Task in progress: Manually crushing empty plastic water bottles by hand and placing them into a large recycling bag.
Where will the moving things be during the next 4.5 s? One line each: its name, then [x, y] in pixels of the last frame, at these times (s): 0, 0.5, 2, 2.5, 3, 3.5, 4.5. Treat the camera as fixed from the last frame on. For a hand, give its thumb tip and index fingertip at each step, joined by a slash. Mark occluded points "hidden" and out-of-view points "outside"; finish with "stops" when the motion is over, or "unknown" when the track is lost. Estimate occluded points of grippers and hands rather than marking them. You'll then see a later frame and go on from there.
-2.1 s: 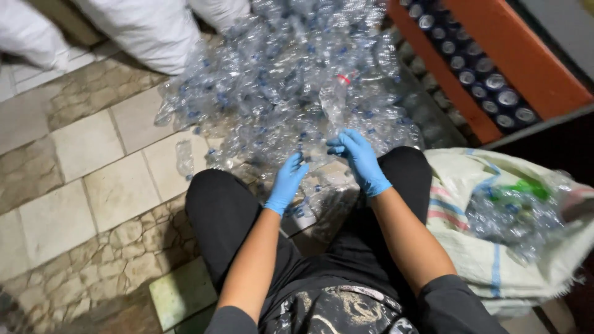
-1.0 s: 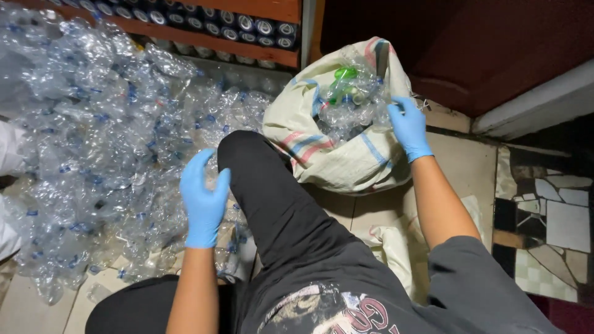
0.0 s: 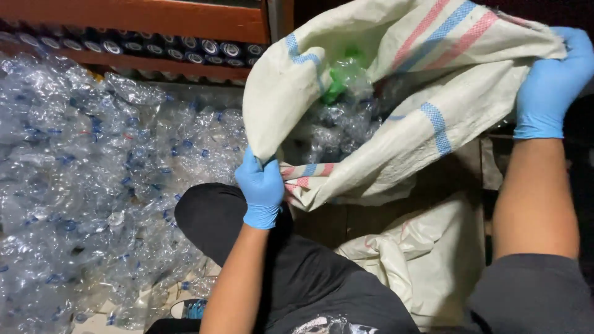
white woven sack with stripes: [376, 107] [372, 133] [343, 121] stops
clear plastic bottle: hidden hidden hidden hidden [192, 237] [164, 282] [175, 275]
left hand: [269, 162]/[266, 142] [277, 159]/[265, 151] [120, 279]/[126, 275] [126, 269]/[128, 264] [135, 265]/[138, 264] [152, 280]/[156, 265] [183, 274]/[163, 273]
right hand: [549, 52]/[545, 35] [499, 91]/[510, 71] [205, 247]/[205, 235] [176, 264]/[184, 250] [180, 232]/[184, 229] [141, 274]/[126, 265] [150, 270]/[153, 265]

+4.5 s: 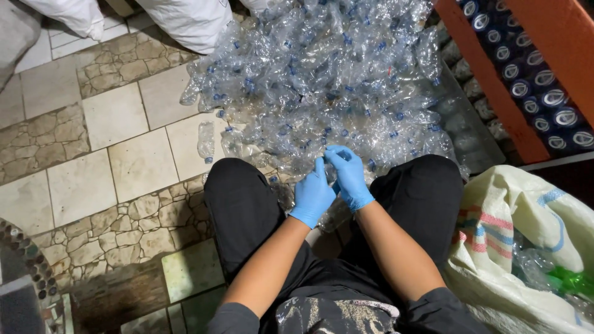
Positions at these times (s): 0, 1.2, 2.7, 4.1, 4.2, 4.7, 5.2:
left hand: [335, 181]/[322, 163] [333, 193]/[331, 180] [335, 182]/[337, 181] [320, 177]/[325, 173] [319, 176]/[324, 172] [320, 142]/[324, 133] [295, 128]/[294, 124]
right hand: [326, 152]/[327, 152] [326, 170]/[321, 158] [328, 166]/[321, 158] outside outside [540, 156]/[535, 127] [317, 158]/[321, 154]

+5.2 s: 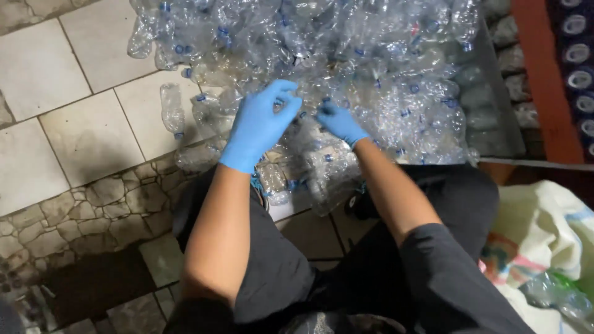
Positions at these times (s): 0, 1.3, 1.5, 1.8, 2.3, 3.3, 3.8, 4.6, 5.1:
clear bottle with blue neck ring: [311, 135] [318, 104] [324, 118] [329, 133] [340, 148] [340, 171] [335, 158] [343, 203] [344, 198]
left hand: [299, 100]/[295, 89] [338, 112]/[342, 120] [329, 115]/[330, 112] [329, 136]/[329, 122] [347, 159]/[339, 163] [353, 183]/[350, 176] [344, 166]/[339, 166] [352, 202]/[355, 214] [363, 207]/[357, 200]
right hand: [314, 117]/[317, 109] [323, 129]/[323, 99] [341, 146]/[332, 129] [348, 148]/[336, 140] [338, 137]/[340, 113] [349, 122]/[342, 123] [344, 113]/[338, 126] [388, 153]/[353, 165] [353, 136]/[342, 156]

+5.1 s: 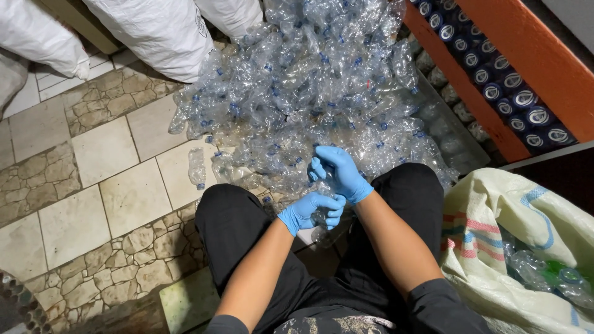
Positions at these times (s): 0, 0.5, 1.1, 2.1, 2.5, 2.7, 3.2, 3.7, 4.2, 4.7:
clear bottle with blue neck ring: [322, 195] [323, 188] [320, 183] [302, 145] [312, 132] [311, 130] [377, 121] outside [532, 259] [532, 259]
left hand: [341, 204]/[336, 201] [336, 200]/[336, 195] [335, 198]/[336, 192] [327, 152]/[315, 143] [324, 162]/[315, 145] [321, 161]/[313, 143] [317, 165]/[320, 151] [311, 169]/[315, 161] [311, 167]/[314, 162] [313, 167]/[317, 157]
right hand: [317, 143]/[313, 160] [308, 149]/[308, 161] [309, 151]/[312, 170] [321, 153]/[310, 150] [318, 152]/[318, 141] [318, 152]/[319, 140] [394, 153]/[404, 134] outside outside [587, 228]/outside

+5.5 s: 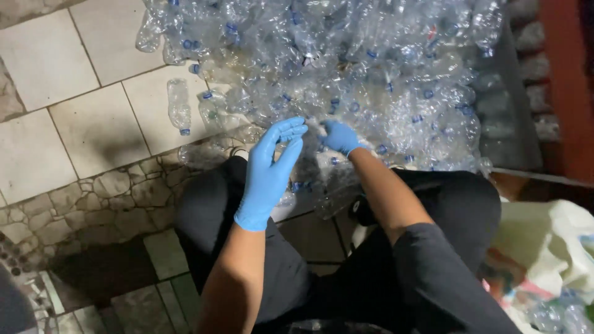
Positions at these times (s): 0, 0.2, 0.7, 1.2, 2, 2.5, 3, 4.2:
bluish clear bottle with blue neck: hidden hidden hidden [358, 121] [352, 169] [342, 140] [355, 220] [359, 176]
left hand: [302, 141]/[303, 121] [295, 136]/[297, 117] [300, 137]/[302, 118] [339, 175]/[306, 108] [355, 186]/[357, 191] [338, 161]/[335, 141] [355, 213]/[371, 233] [366, 225]/[343, 161]
right hand: [316, 136]/[321, 123] [313, 156]/[320, 136] [320, 143]/[320, 130] [393, 96]/[385, 99] [367, 138]/[375, 110] [339, 142]/[361, 125] [409, 232]/[339, 150] [343, 174]/[353, 149]

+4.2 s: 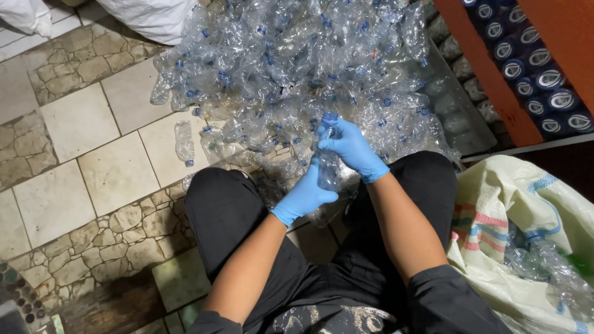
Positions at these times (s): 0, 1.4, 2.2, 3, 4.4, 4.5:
bluish clear bottle with blue neck: [328, 156] [344, 193] [333, 177] [323, 167] outside outside
left hand: [341, 198]/[319, 155] [346, 191]/[357, 220] [341, 202]/[340, 188] [341, 181]/[336, 174] [320, 158]/[320, 160] [319, 159]/[319, 160]
right hand: [311, 148]/[317, 132] [364, 147]/[344, 158] [318, 140]/[325, 153] [307, 136]/[312, 143] outside outside

